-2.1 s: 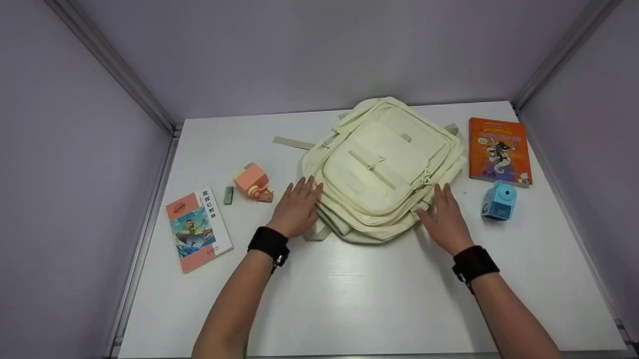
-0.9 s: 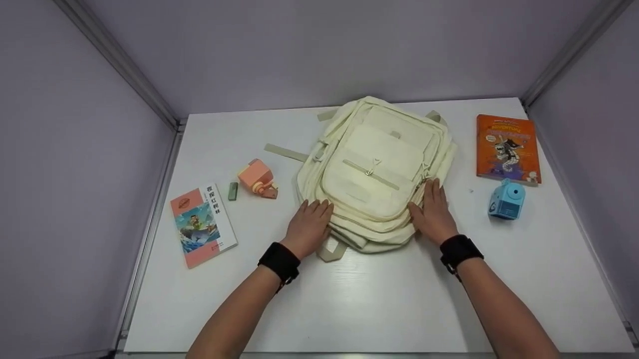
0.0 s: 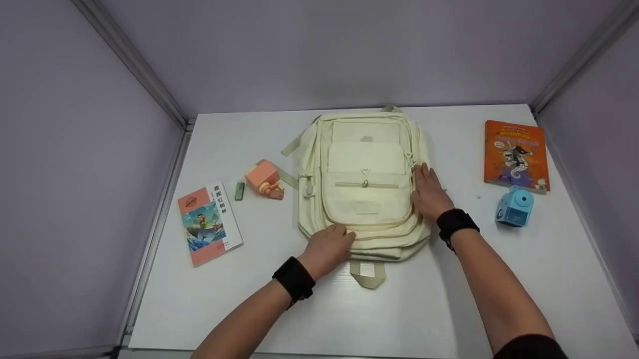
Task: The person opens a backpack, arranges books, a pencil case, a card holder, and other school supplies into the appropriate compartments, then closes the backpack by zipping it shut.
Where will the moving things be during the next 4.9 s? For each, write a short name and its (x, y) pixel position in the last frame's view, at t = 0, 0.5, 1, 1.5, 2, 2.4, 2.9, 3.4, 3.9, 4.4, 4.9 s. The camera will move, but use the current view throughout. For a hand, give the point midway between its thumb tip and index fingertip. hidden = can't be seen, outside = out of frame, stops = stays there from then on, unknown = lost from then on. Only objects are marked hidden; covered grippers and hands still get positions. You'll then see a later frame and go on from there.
left hand: (351, 243) (362, 238) (411, 209) (429, 211) (427, 221) (419, 214) (415, 211) (415, 214) stops
right hand: (417, 176) (419, 175) (445, 186) (436, 189) (435, 191) (436, 191) (438, 197) (434, 190) (435, 195) (437, 203) (436, 205)

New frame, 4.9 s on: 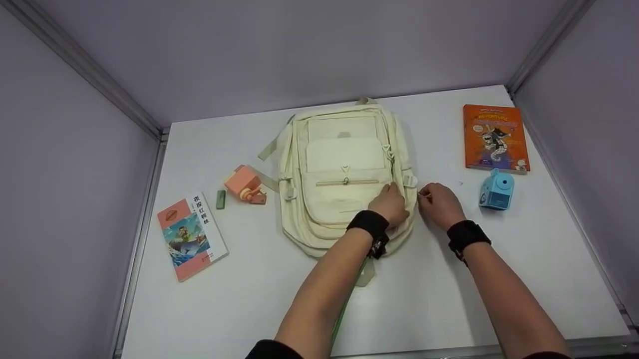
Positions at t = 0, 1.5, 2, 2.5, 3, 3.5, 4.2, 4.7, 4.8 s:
left hand: (403, 209) (402, 207) (403, 207) (406, 213) (387, 236) (386, 219) stops
right hand: (420, 195) (422, 214) (422, 225) (422, 224) (418, 226) (419, 225) (409, 232) (397, 235) (395, 236)

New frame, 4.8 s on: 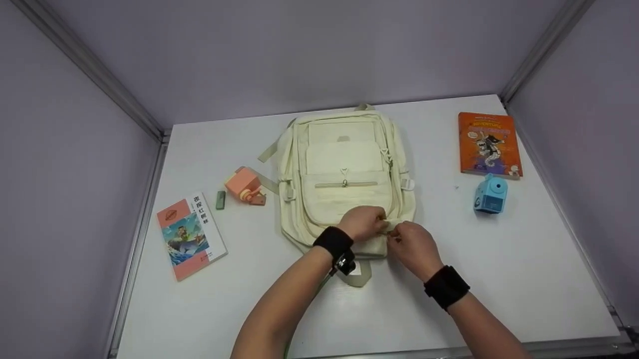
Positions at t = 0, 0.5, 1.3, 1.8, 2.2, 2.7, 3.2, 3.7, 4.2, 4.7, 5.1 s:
left hand: (385, 222) (383, 228) (364, 224) (364, 221) (363, 220) (363, 219) (351, 229) (335, 226) (336, 218) (335, 218) (325, 246)
right hand: (392, 237) (390, 236) (390, 237) (378, 238) (367, 239) (359, 239) (355, 238) (355, 239) (338, 238) (331, 239) (327, 239)

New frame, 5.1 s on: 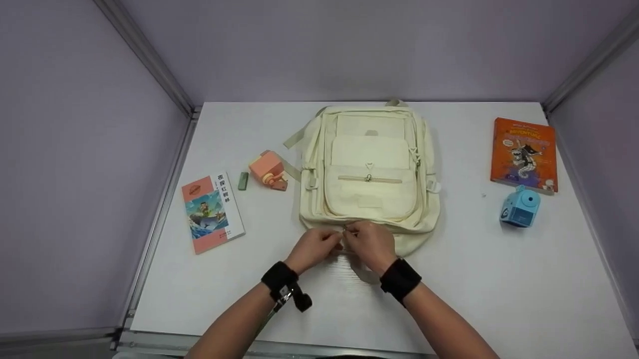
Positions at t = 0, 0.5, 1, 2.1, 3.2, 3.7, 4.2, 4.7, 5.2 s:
left hand: (343, 239) (347, 231) (347, 233) (330, 230) (307, 225) (308, 226) (301, 217) (299, 207) (299, 198)
right hand: (345, 232) (339, 242) (344, 236) (352, 221) (339, 220) (326, 222) (331, 225) stops

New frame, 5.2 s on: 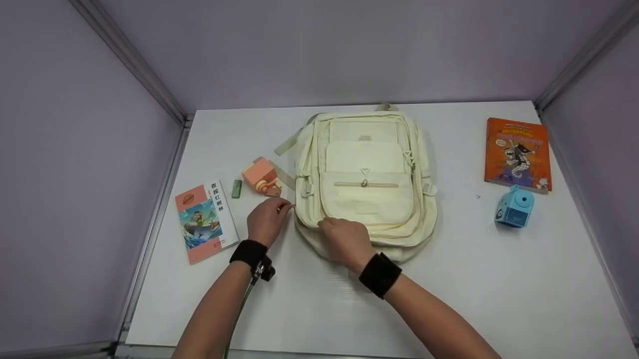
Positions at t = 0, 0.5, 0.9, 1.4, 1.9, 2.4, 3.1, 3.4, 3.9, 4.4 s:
orange book: (517, 155) (517, 155) (517, 155) (517, 155) (517, 155) (517, 155) (517, 155) (517, 155) (507, 152) (473, 149)
left hand: (293, 205) (294, 191) (295, 181) (297, 183) (305, 194) (340, 222) (336, 229) stops
right hand: (327, 229) (327, 227) (328, 227) (329, 226) (329, 224) (335, 223) (454, 167) (476, 165) (472, 166) (447, 169)

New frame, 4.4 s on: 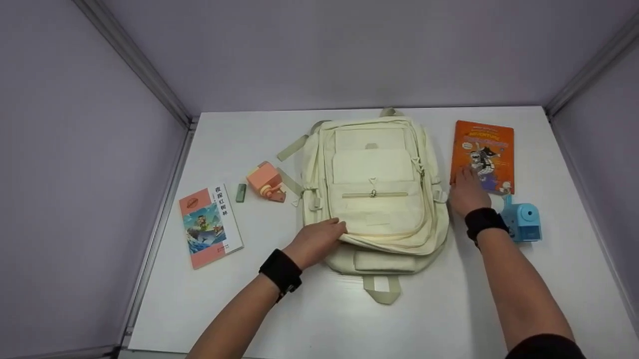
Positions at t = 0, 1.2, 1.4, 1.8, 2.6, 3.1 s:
orange book: (483, 157) (461, 158) (461, 157) (462, 157) (459, 151) (463, 140)
right hand: (455, 175) (470, 175) (470, 176) (473, 174) (479, 164) (484, 148)

